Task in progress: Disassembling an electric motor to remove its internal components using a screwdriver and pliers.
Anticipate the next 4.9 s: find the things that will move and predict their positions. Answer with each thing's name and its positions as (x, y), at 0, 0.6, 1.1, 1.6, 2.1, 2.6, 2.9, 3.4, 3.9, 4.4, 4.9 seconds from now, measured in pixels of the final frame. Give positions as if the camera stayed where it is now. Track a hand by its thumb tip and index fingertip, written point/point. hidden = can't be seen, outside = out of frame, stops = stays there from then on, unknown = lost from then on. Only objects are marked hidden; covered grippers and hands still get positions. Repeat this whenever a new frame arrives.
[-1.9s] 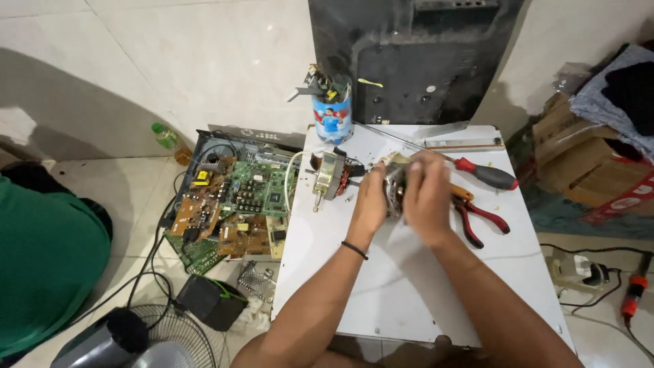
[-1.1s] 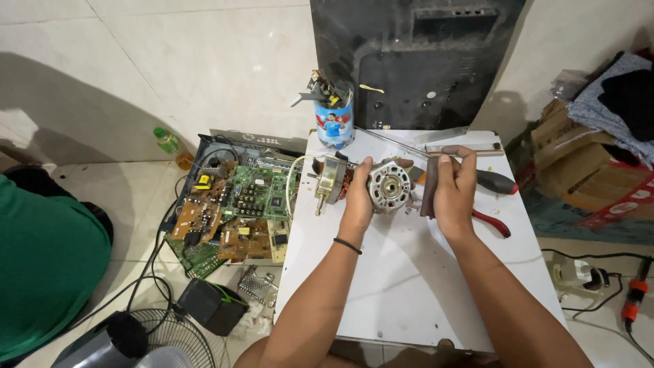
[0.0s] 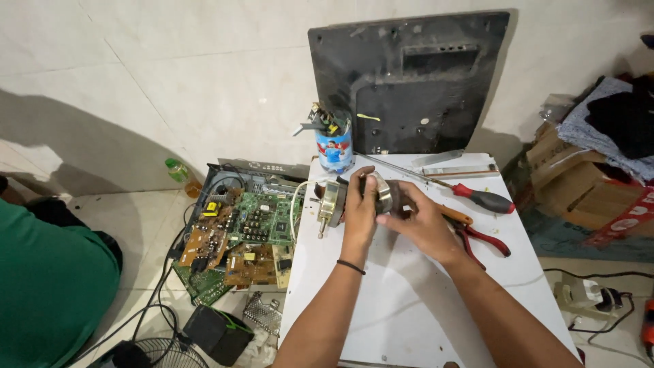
round metal motor end cover: (382, 195) (391, 200) (380, 194) (384, 201) (398, 202) (405, 205) (396, 201) (379, 213) (371, 207) (376, 207) (381, 212)
folded brown sandpaper: (396, 199) (415, 200) (412, 192) (409, 211) (406, 229) hidden hidden hidden (395, 203) (397, 207) (400, 211)
left hand: (371, 174)/(373, 166) (388, 188)/(390, 177) (359, 173)/(376, 158) (365, 181)/(386, 173) (389, 194)/(407, 182) (399, 198)/(411, 181) (387, 194)/(404, 180) (366, 192)/(393, 190) (348, 180)/(378, 180) (369, 184)/(380, 190) (376, 179)/(388, 185)
right hand: (378, 221)/(387, 185) (411, 185)/(404, 178) (406, 193)/(405, 174) (395, 208)/(391, 204) (394, 218)/(405, 232) (406, 205)/(404, 217) (405, 200)/(394, 203) (383, 227)/(369, 221) (393, 204)/(391, 198) (378, 229)/(358, 217) (405, 223)/(393, 223)

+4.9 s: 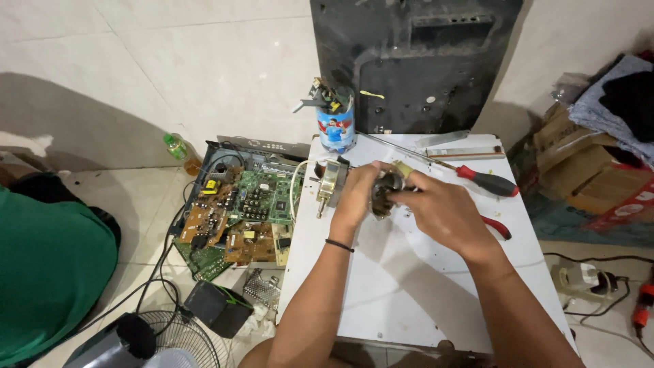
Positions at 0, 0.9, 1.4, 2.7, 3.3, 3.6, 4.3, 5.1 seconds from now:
round metal motor end cover: (385, 191) (381, 186) (380, 186) (377, 197) (376, 187) (376, 171) (382, 179) (380, 183)
folded brown sandpaper: (405, 190) (387, 204) (396, 189) (414, 170) (420, 168) (404, 177) (399, 179) (394, 182)
left hand: (382, 156)/(393, 164) (365, 167)/(393, 169) (360, 164)/(392, 166) (358, 158)/(394, 167) (352, 158)/(369, 160) (346, 152)/(379, 141) (369, 163)/(394, 154) (365, 160)/(394, 161)
right hand: (409, 203)/(397, 203) (392, 205)/(382, 196) (394, 194)/(381, 180) (415, 174)/(413, 163) (418, 171)/(417, 158) (402, 183)/(394, 163) (392, 203)/(384, 202) (394, 194)/(389, 188)

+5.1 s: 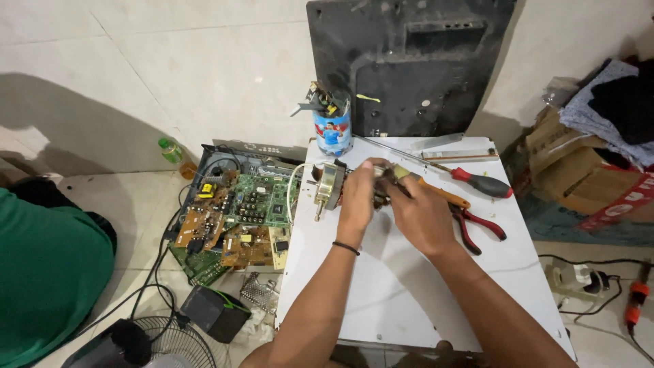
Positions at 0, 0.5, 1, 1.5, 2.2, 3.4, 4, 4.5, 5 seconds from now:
round metal motor end cover: (381, 184) (382, 188) (392, 182) (428, 166) (448, 167) (445, 173) stops
folded brown sandpaper: (394, 183) (403, 182) (435, 163) (442, 165) (450, 166) (390, 200) (392, 198) (395, 195) (398, 193)
motor stator with copper coils and shaft: (339, 188) (339, 188) (339, 188) (345, 185) (350, 183) (350, 190) stops
metal motor housing with gearbox: (327, 186) (327, 186) (327, 186) (327, 186) (336, 176) (337, 183) (339, 185) stops
left hand: (366, 161)/(395, 163) (369, 166)/(397, 162) (371, 164)/(395, 161) (370, 156)/(385, 146) (351, 170)/(344, 162) (352, 173)/(349, 159) (353, 174)/(351, 161) stops
right hand: (394, 196)/(390, 189) (395, 189)/(388, 177) (432, 163)/(423, 160) (407, 184)/(443, 151) (424, 178)/(467, 151) (380, 204)/(384, 197) (387, 195)/(381, 190) (387, 196)/(388, 190) (389, 194)/(399, 201)

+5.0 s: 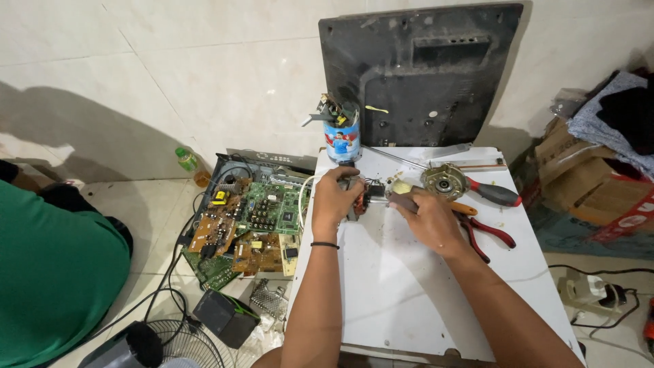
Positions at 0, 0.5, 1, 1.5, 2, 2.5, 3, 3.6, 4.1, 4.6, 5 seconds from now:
folded brown sandpaper: (403, 201) (410, 192) (424, 188) (417, 193) (418, 194) (416, 196) (414, 193) (406, 202) (411, 195) (421, 189) (427, 190)
motor stator with copper coils and shaft: (360, 198) (365, 198) (378, 201) (376, 201) (371, 206) (373, 207) (373, 207) (372, 205) (377, 198) (383, 192) (385, 193)
metal motor housing with gearbox: (347, 194) (350, 197) (363, 201) (363, 203) (357, 208) (357, 209) (357, 210) (356, 208) (361, 199) (366, 191) (368, 192)
left hand: (362, 183)/(357, 174) (346, 167)/(352, 169) (350, 168)/(361, 176) (357, 167)/(377, 177) (352, 170)/(372, 186) (369, 182)/(370, 182) (370, 189)/(373, 182) (383, 206)/(375, 183) (387, 226)/(378, 177) (383, 214)/(371, 175) (383, 217)/(373, 175)
right hand: (394, 203)/(404, 209) (402, 198)/(409, 210) (408, 202)/(411, 195) (406, 204)/(412, 202) (405, 200)/(410, 204) (404, 207)/(412, 206) (403, 201)/(411, 206) (397, 209)/(407, 210) (402, 197)/(407, 203) (410, 191)/(414, 198) (415, 188)/(420, 196)

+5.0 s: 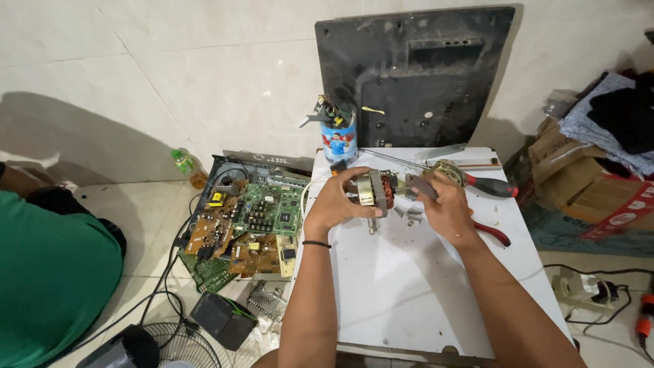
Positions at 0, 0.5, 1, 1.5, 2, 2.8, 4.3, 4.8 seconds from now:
folded brown sandpaper: (422, 188) (423, 187) (421, 190) (430, 186) (435, 182) (436, 181) (444, 181) (441, 183)
motor stator with copper coils and shaft: (381, 191) (383, 194) (384, 196) (392, 194) (400, 194) (400, 191) stops
metal motor housing with gearbox: (364, 190) (361, 191) (363, 193) (371, 189) (379, 190) (379, 186) (346, 182) (351, 186)
left hand: (379, 215)/(369, 173) (377, 216)/(368, 175) (379, 217)/(371, 177) (387, 191)/(378, 170) (368, 169)/(377, 162) (400, 203)/(384, 166) (346, 166)/(354, 172) (337, 158)/(344, 160)
right hand: (410, 186)/(415, 194) (409, 189)/(416, 195) (411, 189)/(416, 199) (415, 184)/(421, 201) (423, 183)/(425, 201) (423, 180)/(424, 197) (430, 182)/(431, 199) (429, 184)/(429, 201)

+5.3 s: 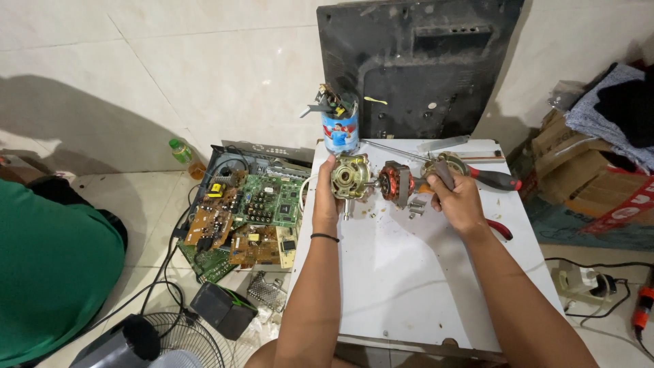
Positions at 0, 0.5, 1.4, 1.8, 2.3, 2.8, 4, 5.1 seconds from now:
folded brown sandpaper: (442, 175) (442, 175) (440, 177) (432, 176) (428, 178) (426, 178) (439, 172) (414, 183)
metal motor housing with gearbox: (350, 177) (356, 179) (358, 184) (362, 184) (369, 188) (373, 188) (365, 180) (368, 181)
left hand: (327, 154)/(346, 155) (350, 150)/(351, 157) (349, 152)/(345, 161) (358, 158)/(368, 157) (369, 162)/(368, 164) (380, 170)/(375, 169) (388, 175)/(372, 160) (394, 185)/(376, 164)
right hand: (428, 174)/(429, 193) (428, 175)/(426, 190) (426, 179)/(427, 195) (422, 177)/(421, 189) (418, 180)/(419, 192) (417, 180)/(419, 194) (427, 170)/(431, 166) (406, 185)/(409, 182)

